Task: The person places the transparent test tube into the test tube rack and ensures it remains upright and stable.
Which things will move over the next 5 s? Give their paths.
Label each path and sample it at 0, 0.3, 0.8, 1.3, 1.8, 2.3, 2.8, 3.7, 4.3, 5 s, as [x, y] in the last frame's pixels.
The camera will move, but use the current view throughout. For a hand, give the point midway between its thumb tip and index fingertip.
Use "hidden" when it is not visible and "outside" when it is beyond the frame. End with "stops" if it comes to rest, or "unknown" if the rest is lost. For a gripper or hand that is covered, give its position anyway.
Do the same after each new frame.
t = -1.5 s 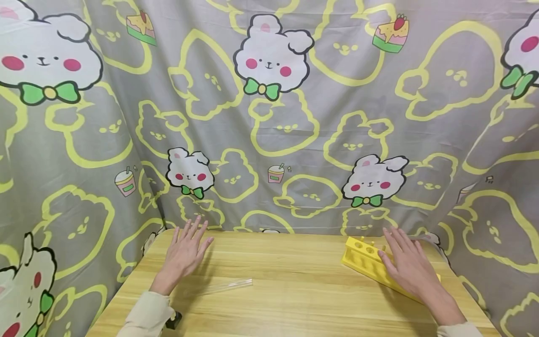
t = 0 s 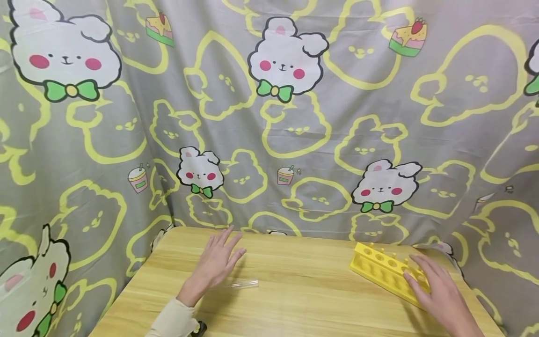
left hand: [243, 243] [261, 246] [282, 242] [293, 242] [306, 240] [318, 241] [336, 243] [356, 245] [368, 253] [381, 261]
right hand: [411, 267] [413, 273] [421, 279] stops

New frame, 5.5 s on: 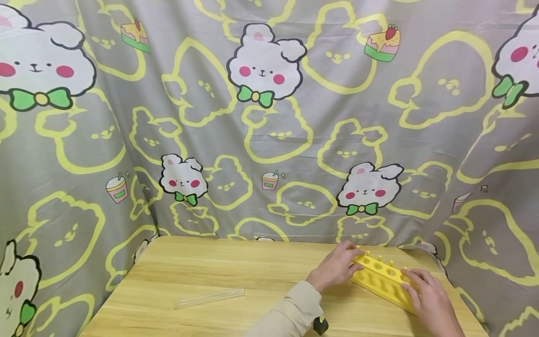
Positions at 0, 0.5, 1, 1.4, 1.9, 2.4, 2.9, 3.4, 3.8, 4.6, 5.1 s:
yellow test tube rack: [381, 278] [380, 278] [381, 279] [378, 279] [375, 280] [369, 281] [363, 282] [357, 283] [351, 283] [337, 285] [332, 286]
left hand: [367, 263] [367, 262] [366, 261] [364, 262] [359, 265] [354, 267] [349, 268] [343, 270] [337, 272] [324, 275] [317, 278]
right hand: [406, 282] [406, 282] [405, 282] [404, 282] [398, 283] [392, 284] [387, 285] [381, 285] [375, 285] [361, 285] [353, 285]

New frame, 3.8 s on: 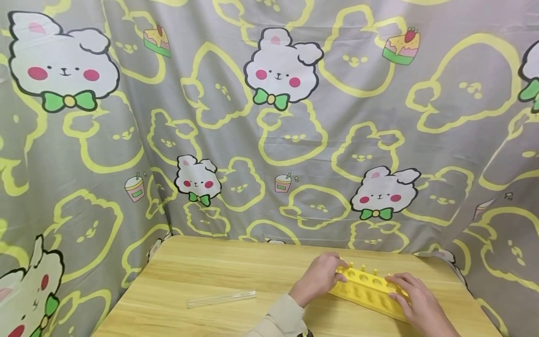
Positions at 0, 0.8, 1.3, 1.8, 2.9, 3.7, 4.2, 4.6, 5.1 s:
yellow test tube rack: [365, 289] [352, 291] [346, 292] [337, 293] [321, 297] [311, 295] [305, 294] stops
left hand: [351, 277] [337, 280] [330, 282] [321, 284] [305, 289] [295, 288] [290, 287] [288, 284] [287, 284]
right hand: [390, 291] [376, 291] [368, 291] [360, 292] [343, 294] [332, 292] [327, 291] [324, 288] [323, 287]

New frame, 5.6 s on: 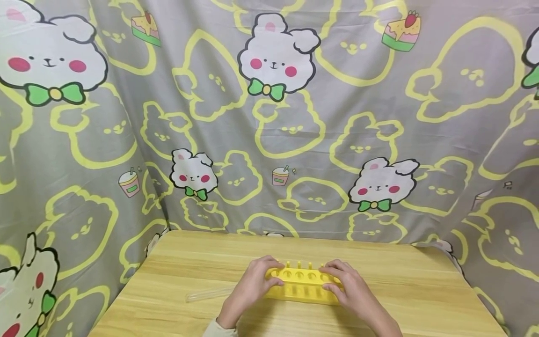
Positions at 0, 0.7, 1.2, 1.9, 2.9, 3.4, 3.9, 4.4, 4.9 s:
transparent test tube: [221, 294] [221, 294] [221, 294] [221, 294] [221, 294] [223, 291] [222, 291] [222, 288] [224, 282]
left hand: [286, 278] [284, 278] [274, 272] [252, 277] [235, 291] [233, 294] [231, 295] [230, 291] [230, 282]

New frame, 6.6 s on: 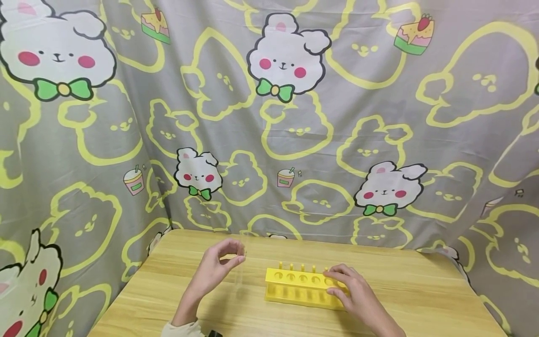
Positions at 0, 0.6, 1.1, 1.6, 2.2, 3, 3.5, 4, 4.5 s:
transparent test tube: [241, 264] [243, 254] [246, 253] [253, 251] [262, 250] [274, 250] [280, 250] [286, 250] [290, 251]
left hand: [244, 257] [243, 249] [247, 247] [255, 246] [265, 244] [277, 245] [282, 245] [289, 245] [293, 245]

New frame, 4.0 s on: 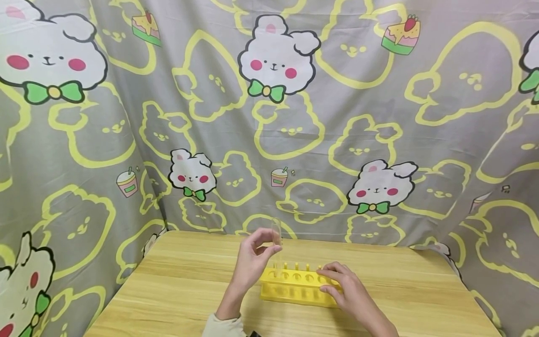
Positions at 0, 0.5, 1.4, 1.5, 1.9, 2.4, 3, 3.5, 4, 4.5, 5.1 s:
transparent test tube: [278, 249] [282, 249] [294, 251] [295, 251] [296, 252] [296, 253] [297, 258] [298, 262] [297, 265] stops
left hand: [281, 244] [285, 244] [297, 247] [299, 247] [300, 249] [300, 250] [300, 255] [301, 259] [301, 264] [300, 267] [300, 268]

